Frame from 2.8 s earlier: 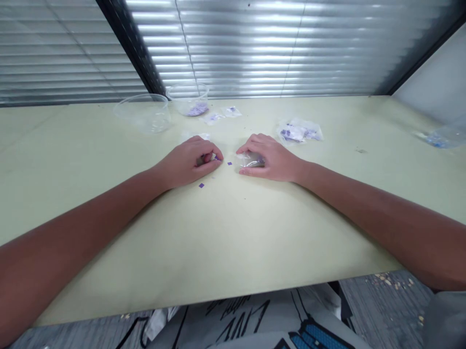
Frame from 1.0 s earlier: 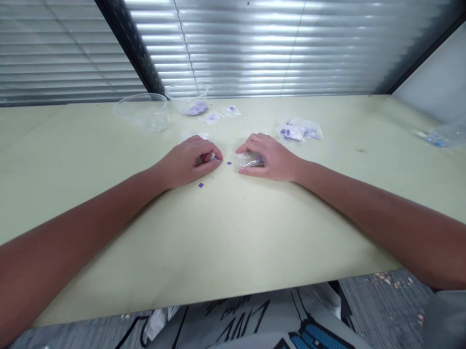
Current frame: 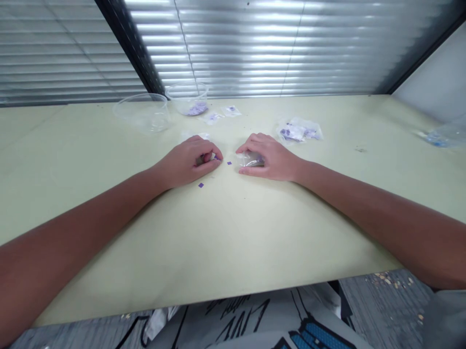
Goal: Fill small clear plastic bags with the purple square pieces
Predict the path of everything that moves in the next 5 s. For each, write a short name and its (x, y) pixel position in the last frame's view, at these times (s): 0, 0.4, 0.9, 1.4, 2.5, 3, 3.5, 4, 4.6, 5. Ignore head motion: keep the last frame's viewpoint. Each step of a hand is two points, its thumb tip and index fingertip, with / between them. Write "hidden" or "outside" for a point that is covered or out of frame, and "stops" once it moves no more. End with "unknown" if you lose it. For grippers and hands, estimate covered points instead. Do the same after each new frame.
left hand: (219, 163)/(220, 162) (219, 162)/(219, 162) (219, 163)/(219, 162) (219, 163)/(220, 162) (218, 162)/(219, 163) (218, 162)/(220, 162) (219, 162)/(220, 163) (219, 162)/(220, 163) (210, 146)/(209, 154) (201, 134)/(217, 151)

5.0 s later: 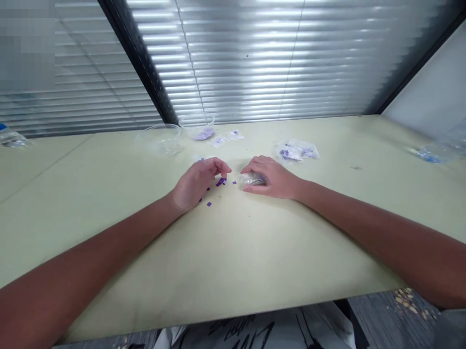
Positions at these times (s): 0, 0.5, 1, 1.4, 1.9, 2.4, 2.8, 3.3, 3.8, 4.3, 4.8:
small clear plastic bag with purple contents: (219, 142) (219, 142) (217, 142) (239, 164) (242, 180) (247, 176) stops
left hand: (212, 159)/(226, 173) (211, 159)/(210, 150) (214, 146)/(212, 147) (233, 147)/(230, 156) (241, 162)/(236, 169) (244, 161)/(234, 169) (244, 169)/(228, 175) (210, 148)/(201, 163) (218, 185)/(222, 176) (225, 181)/(226, 176) (226, 180)/(225, 182)
right hand: (244, 190)/(243, 178) (268, 162)/(262, 147) (259, 166)/(252, 153) (243, 181)/(243, 145) (240, 194)/(238, 168) (239, 188)/(239, 167) (240, 192)/(238, 168) (240, 186)/(238, 170) stops

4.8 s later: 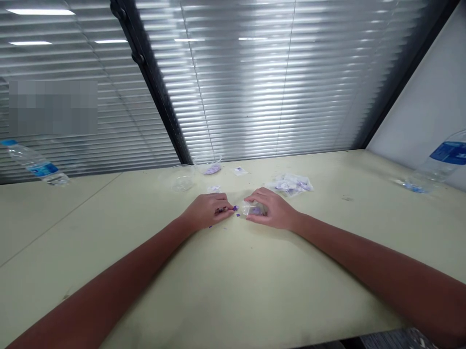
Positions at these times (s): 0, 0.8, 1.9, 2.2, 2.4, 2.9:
left hand: (233, 212)/(232, 213) (234, 201)/(232, 206) (224, 199)/(221, 204) (233, 203)/(233, 206) (235, 198)/(243, 203) (219, 187)/(220, 195)

